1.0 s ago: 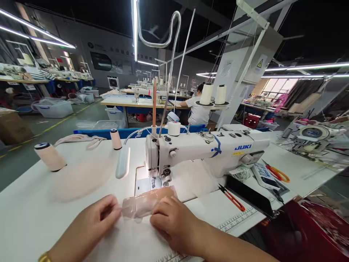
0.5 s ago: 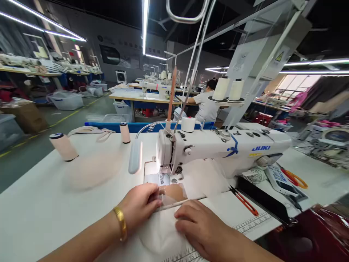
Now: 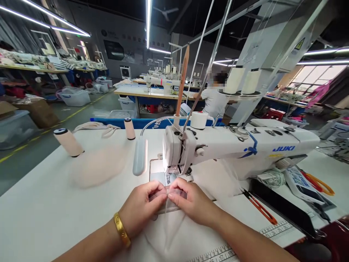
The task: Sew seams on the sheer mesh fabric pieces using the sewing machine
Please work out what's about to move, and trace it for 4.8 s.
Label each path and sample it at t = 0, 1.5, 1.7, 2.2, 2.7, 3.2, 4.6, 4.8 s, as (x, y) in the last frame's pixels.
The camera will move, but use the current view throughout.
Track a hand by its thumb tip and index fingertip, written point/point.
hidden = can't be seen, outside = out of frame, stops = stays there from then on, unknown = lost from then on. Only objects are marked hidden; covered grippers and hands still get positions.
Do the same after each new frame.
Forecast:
sheer pale mesh piece: (166, 222) (167, 230) (167, 230) (171, 221) (170, 218) (173, 215) (170, 189) (170, 197)
left hand: (170, 195)/(163, 200) (173, 199)/(170, 198) (172, 198)/(167, 202) (165, 192)/(165, 196) (166, 192)/(169, 201) (168, 197)/(170, 196) (170, 188)/(170, 193) (173, 194)/(170, 204)
right hand: (169, 195)/(171, 197) (173, 197)/(176, 205) (174, 197)/(176, 203) (175, 189)/(177, 195) (179, 190)/(170, 192) (180, 187)/(171, 186) (180, 182)/(177, 190) (177, 191)/(180, 203)

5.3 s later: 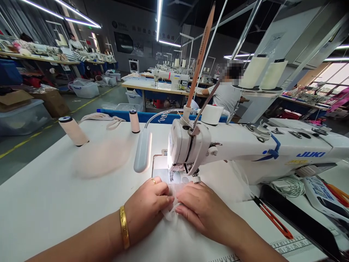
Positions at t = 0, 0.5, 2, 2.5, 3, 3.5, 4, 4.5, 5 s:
sheer pale mesh piece: (173, 215) (175, 197) (173, 194) (173, 190) (173, 184) (171, 180) (171, 198) (172, 196) (173, 192)
left hand: (170, 197)/(173, 206) (166, 185)/(172, 193) (165, 192)/(170, 199) (164, 190)/(170, 197) (165, 182)/(169, 189) (166, 185)/(166, 179) (164, 198)/(166, 204) (167, 194)/(170, 201) (163, 202)/(174, 208)
right hand: (177, 207)/(182, 212) (173, 207)/(173, 195) (180, 198)/(176, 201) (183, 194)/(175, 197) (181, 190)/(175, 191) (182, 190)/(172, 187) (184, 200)/(178, 206) (185, 197)/(173, 199) (186, 199)/(174, 201)

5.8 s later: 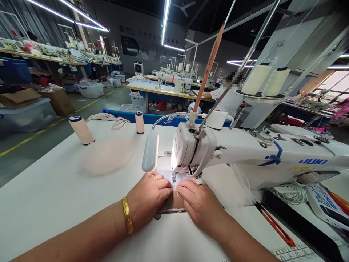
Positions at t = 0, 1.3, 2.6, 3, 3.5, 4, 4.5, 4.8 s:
sheer pale mesh piece: (174, 182) (150, 207) (172, 218) stops
left hand: (165, 190)/(174, 195) (143, 186)/(144, 182) (165, 189)/(172, 191) (168, 190)/(181, 189) (169, 190)/(178, 192) (169, 191)/(179, 193) (169, 190)/(176, 196) (169, 190)/(175, 197)
right hand: (189, 195)/(176, 193) (173, 218)/(160, 221) (180, 198)/(180, 203) (183, 197)/(186, 209) (182, 197)/(184, 207) (182, 197)/(185, 208) (181, 198)/(184, 208) (180, 199)/(178, 195)

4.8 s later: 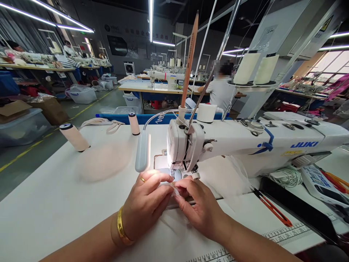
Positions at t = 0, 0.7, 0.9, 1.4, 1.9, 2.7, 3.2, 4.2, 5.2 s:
sheer pale mesh piece: (172, 215) (174, 215) (174, 215) (172, 216) (176, 227) (181, 225) (177, 214) (175, 205) (175, 194)
left hand: (167, 188)/(173, 194) (166, 189)/(173, 195) (166, 191)/(178, 185) (166, 187)/(175, 192) (170, 189)/(176, 197) (172, 195)/(170, 205) (171, 192)/(173, 198) (169, 191)/(175, 195) (169, 187)/(173, 190)
right hand: (179, 195)/(176, 191) (180, 193)/(176, 193) (181, 192)/(178, 197) (182, 192)/(179, 198) (184, 197)/(178, 200) (178, 187)/(183, 190) (180, 190)/(175, 195) (188, 196)/(180, 202) (185, 191)/(185, 200)

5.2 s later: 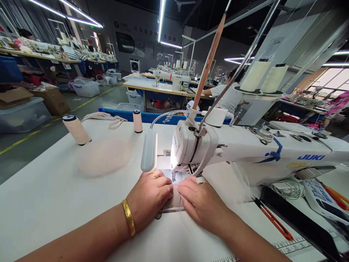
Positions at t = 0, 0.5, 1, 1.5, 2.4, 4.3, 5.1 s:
sheer pale mesh piece: (176, 196) (177, 187) (176, 184) (173, 189) (174, 181) (107, 156) (107, 156)
large peach thread cone: (77, 130) (77, 130) (77, 130) (77, 130) (77, 130) (60, 137) (77, 130)
slim peach thread cone: (138, 121) (138, 121) (138, 121) (138, 121) (138, 121) (124, 129) (137, 120)
left hand: (170, 188)/(174, 193) (170, 183)/(173, 184) (170, 186)/(164, 182) (171, 197)/(168, 205) (166, 190)/(173, 195) (72, 137)/(70, 149) (95, 156)/(96, 144)
right hand: (186, 194)/(185, 203) (187, 188)/(177, 185) (189, 190)/(177, 188) (185, 196)/(181, 204) (188, 192)/(174, 190) (104, 142)/(113, 146) unknown

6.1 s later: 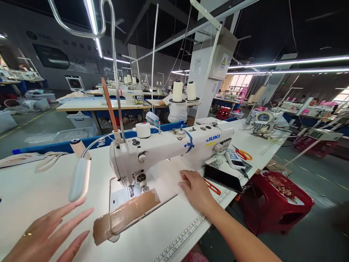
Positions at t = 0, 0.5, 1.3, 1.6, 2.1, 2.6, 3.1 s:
sheer pale mesh piece: (177, 178) (153, 218) (130, 242) (127, 254) (134, 240) (134, 244) (134, 248)
right hand: (183, 180)/(181, 175) (175, 194)/(166, 191) (141, 242)/(129, 243) (144, 251)/(131, 244) (132, 211)/(134, 215) (129, 214)/(132, 214) (133, 213)/(134, 219)

